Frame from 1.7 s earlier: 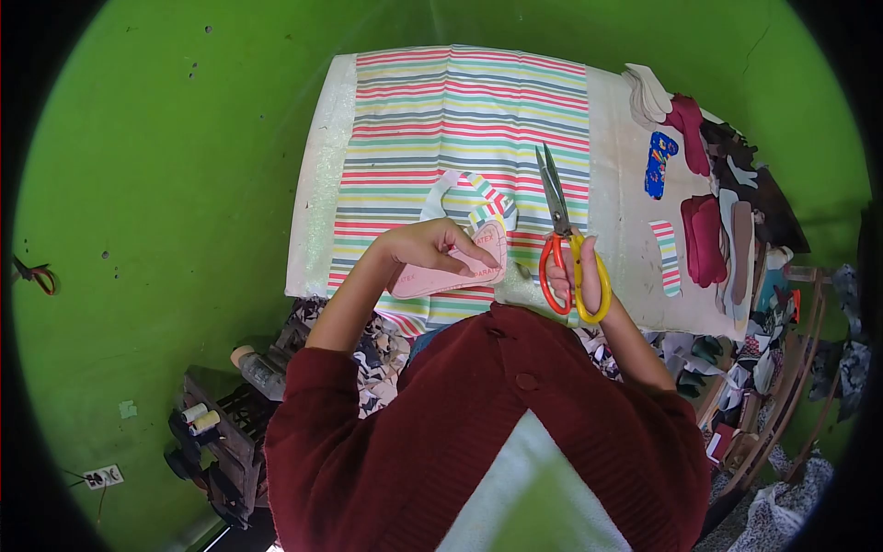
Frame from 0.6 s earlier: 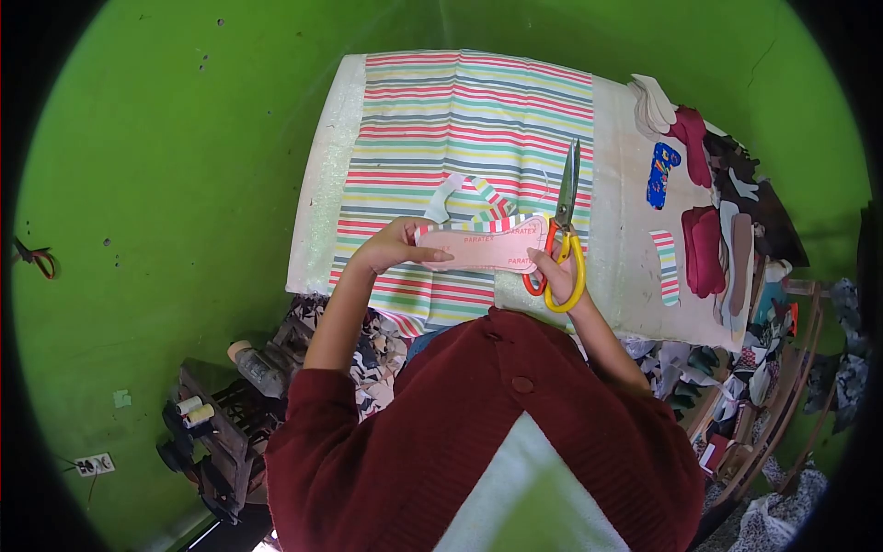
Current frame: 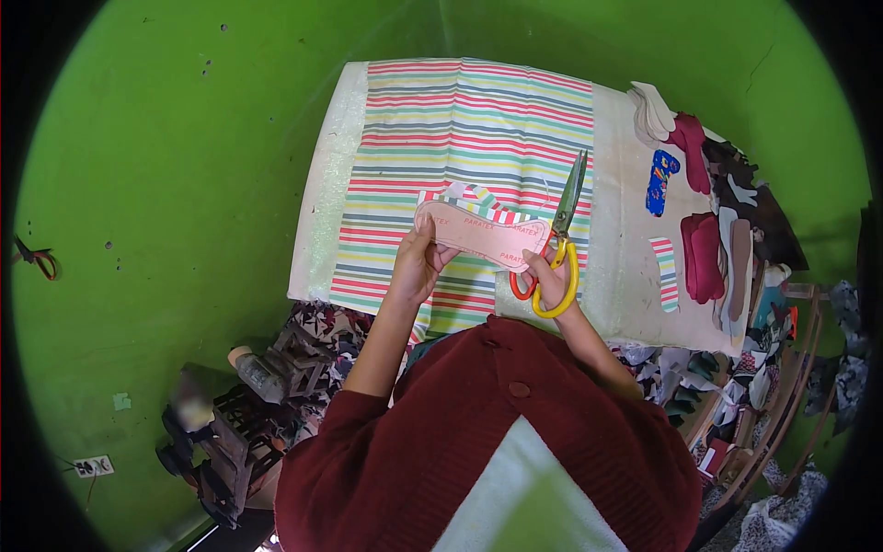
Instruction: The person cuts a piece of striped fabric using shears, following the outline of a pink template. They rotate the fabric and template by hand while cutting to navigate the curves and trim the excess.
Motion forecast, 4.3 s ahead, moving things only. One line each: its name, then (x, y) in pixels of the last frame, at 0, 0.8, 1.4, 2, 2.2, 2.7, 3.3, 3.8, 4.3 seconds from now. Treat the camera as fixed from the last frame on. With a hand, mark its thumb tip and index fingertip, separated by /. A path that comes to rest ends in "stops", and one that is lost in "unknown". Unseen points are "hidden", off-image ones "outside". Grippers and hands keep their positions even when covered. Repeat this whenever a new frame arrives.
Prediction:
shears with red and yellow handles: (559, 236) (552, 237) (554, 241) (518, 252) (519, 251) (521, 249) (519, 240) (509, 226) (510, 223)
pink insole template with striped fabric piece: (480, 235) (475, 225) (456, 220) (442, 214) (444, 217) (443, 217) (445, 186) (429, 166) (423, 171)
left hand: (423, 216)/(446, 210) (487, 247)/(479, 221) (489, 232)/(488, 222) (472, 219)/(466, 204) (474, 223)/(467, 207) (473, 220)/(472, 208) (476, 198)/(436, 177) (484, 179)/(445, 148) (484, 180)/(445, 150)
right hand: (526, 252)/(539, 225) (516, 251)/(531, 225) (527, 256)/(532, 236) (520, 270)/(511, 258) (524, 265)/(510, 259) (534, 264)/(516, 255) (534, 258)/(507, 248) (525, 246)/(495, 230) (533, 244)/(498, 229)

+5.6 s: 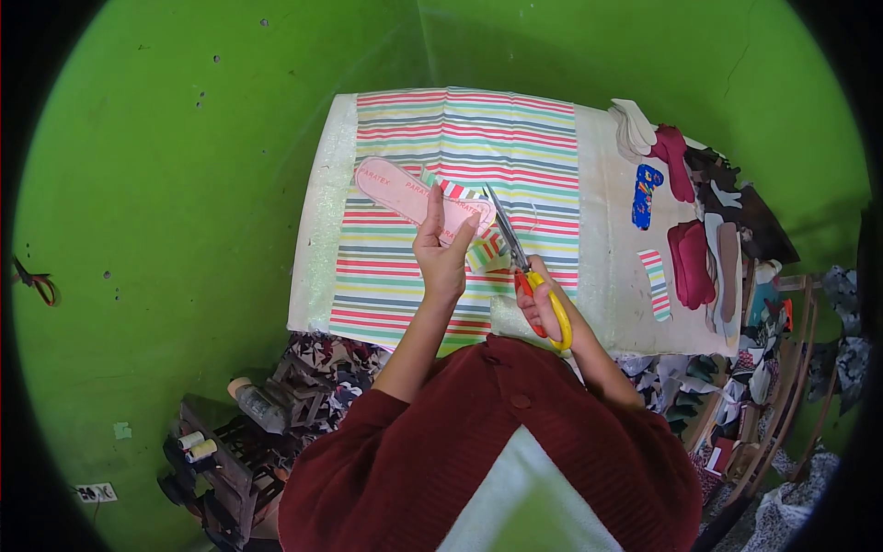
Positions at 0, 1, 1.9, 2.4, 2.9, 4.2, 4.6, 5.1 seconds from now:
shears with red and yellow handles: (521, 264) (533, 283) (532, 282) (539, 293) stops
pink insole template with striped fabric piece: (422, 201) (446, 197) (455, 203) (453, 204) (456, 207) (469, 208) (475, 210) (475, 214)
left hand: (474, 220)/(436, 185) (486, 242)/(464, 189) (491, 252)/(475, 199) (486, 247)/(468, 198) (487, 250)/(472, 199) (498, 255)/(484, 200) (503, 259)/(485, 195) (501, 264)/(482, 197)
right hand: (537, 282)/(520, 277) (568, 302)/(527, 294) (562, 302)/(530, 295) (570, 319)/(538, 300) (565, 315)/(533, 302) (575, 312)/(533, 296) (578, 315)/(536, 298) (576, 306)/(534, 300)

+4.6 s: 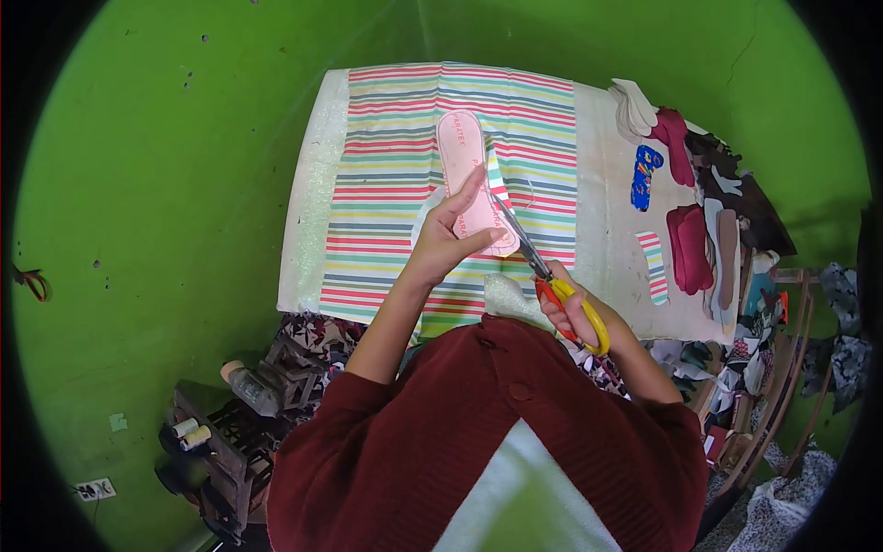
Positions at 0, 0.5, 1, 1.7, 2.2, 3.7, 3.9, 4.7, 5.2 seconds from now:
shears with red and yellow handles: (542, 269) (539, 269) (531, 266) (525, 264) (521, 263) (515, 270) (508, 280) (514, 279) (516, 278)
pink insole template with striped fabric piece: (470, 184) (470, 187) (473, 190) (472, 193) (458, 190) (465, 206) (450, 198) (463, 209) (466, 210)
left hand: (499, 235)/(481, 168) (497, 240)/(478, 170) (496, 244)/(479, 173) (498, 244)/(477, 177) (487, 235)/(465, 173) (479, 229)/(464, 188) (466, 221)/(452, 180) (478, 235)/(465, 193) (481, 237)/(468, 193)
right hand: (579, 296)/(534, 277) (577, 285)/(531, 279) (576, 288)/(525, 278) (561, 279)/(518, 271) (562, 275)/(515, 272) (549, 280)/(510, 286) (523, 305)/(506, 295) (536, 306)/(515, 294) (540, 305)/(516, 293)

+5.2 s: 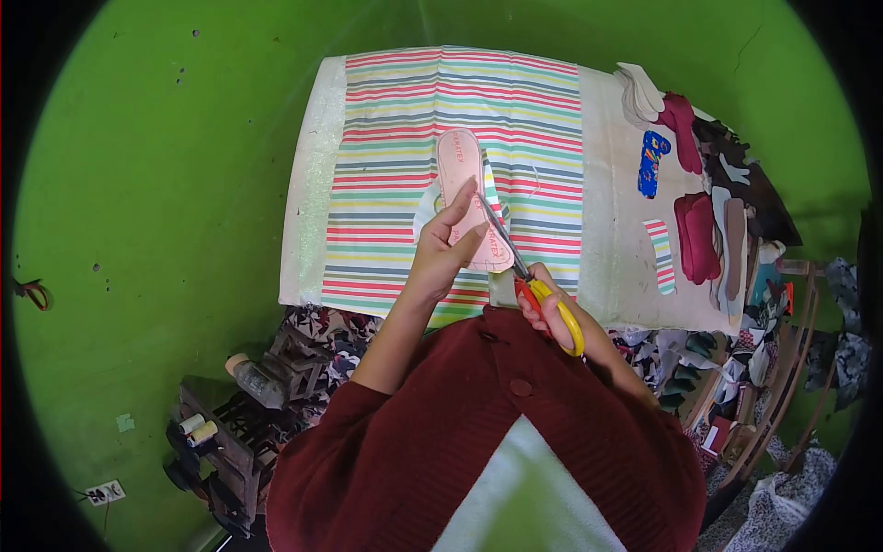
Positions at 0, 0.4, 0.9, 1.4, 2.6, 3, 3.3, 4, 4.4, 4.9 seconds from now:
shears with red and yellow handles: (521, 270) (521, 269) (519, 270) (521, 269) (536, 276) (540, 283) (541, 283) (546, 289) stops
pink insole template with striped fabric piece: (469, 200) (466, 195) (470, 203) (475, 204) (493, 213) (497, 217) (497, 218) (500, 224) stops
left hand: (485, 228)/(471, 182) (484, 223)/(470, 177) (487, 231)/(475, 185) (492, 231)/(476, 185) (514, 242)/(495, 192) (518, 245)/(498, 198) (518, 246)/(498, 201) (509, 248)/(496, 201) (510, 253)/(494, 197) (505, 235)/(494, 194)
right hand: (548, 300)/(522, 285) (555, 293)/(521, 287) (549, 295)/(517, 284) (550, 286)/(518, 286) (569, 291)/(529, 297) (562, 293)/(521, 283) (567, 289)/(523, 303) (566, 305)/(526, 279) (578, 310)/(527, 279) (575, 312)/(530, 278)

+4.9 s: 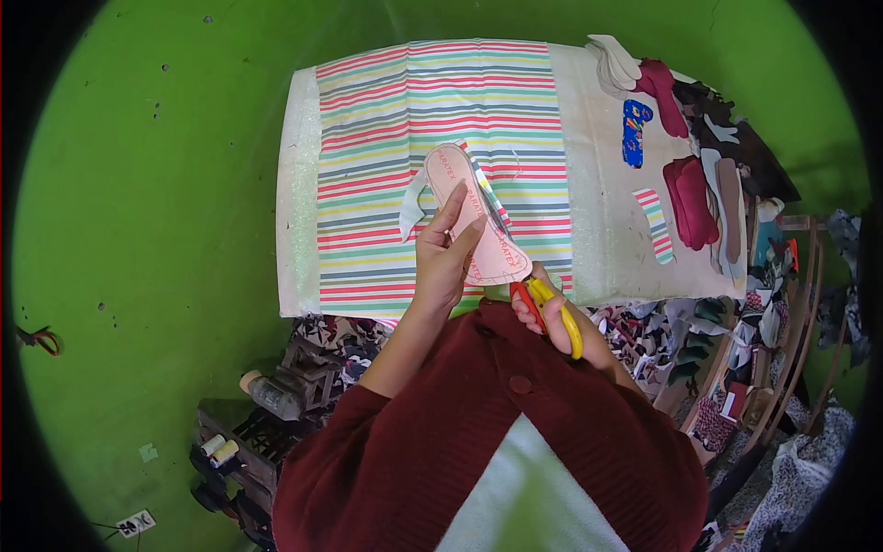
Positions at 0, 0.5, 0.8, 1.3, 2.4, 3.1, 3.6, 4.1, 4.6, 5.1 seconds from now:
shears with red and yellow handles: (527, 277) (523, 308) (514, 326) (509, 344) (512, 348) (507, 355) (501, 360) (499, 365) (497, 366) (491, 366)
pink insole template with striped fabric piece: (469, 215) (483, 238) (486, 253) (489, 268) (492, 272) hidden hidden (488, 293) stops
left hand: (481, 224)/(465, 184) (489, 247)/(482, 206) (494, 267)/(492, 224) (494, 282)/(499, 239) (497, 283)/(501, 239) unknown
right hand: (558, 295)/(513, 264) (540, 330)/(515, 302) (530, 349)/(507, 316) (521, 364)/(498, 323) (523, 370)/(499, 335) (517, 367)/(486, 342) (518, 360)/(486, 340) (515, 359)/(485, 350) (516, 354)/(482, 346) (515, 352)/(485, 340)

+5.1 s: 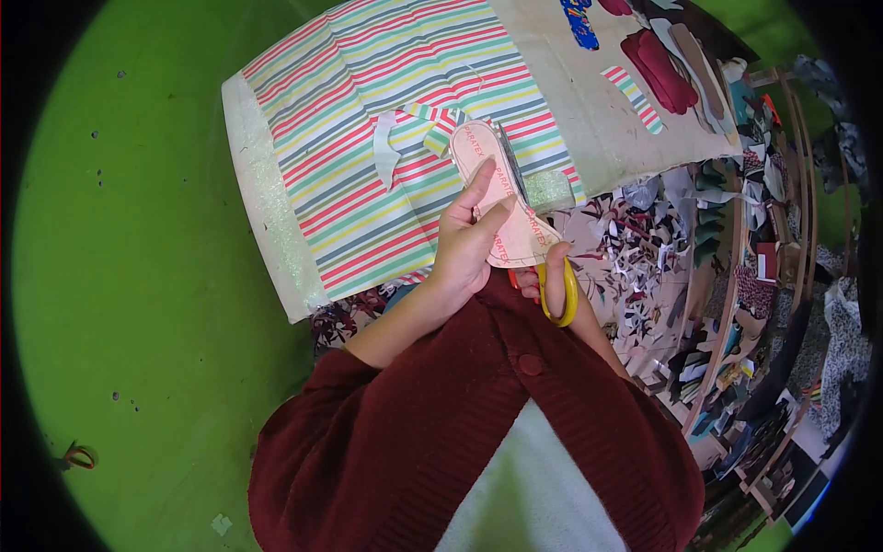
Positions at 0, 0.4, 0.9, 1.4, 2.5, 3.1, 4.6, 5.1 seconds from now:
shears with red and yellow handles: (535, 268) (534, 271) (531, 233) (534, 233) (544, 221) (544, 223) (573, 217) (579, 223)
pink insole template with striped fabric piece: (495, 195) (494, 198) (490, 203) hidden (497, 212) (488, 214) (483, 187) (490, 181)
left hand: (510, 205)/(494, 163) (504, 203)/(480, 151) (489, 188)/(475, 141) unknown
right hand: (558, 237)/(516, 245) (552, 245)/(515, 249) (565, 258)/(518, 245) (590, 256)/(521, 234) (589, 250)/(537, 232) (571, 242)/(535, 235) (619, 254)/(560, 237) (620, 260)/(564, 235)

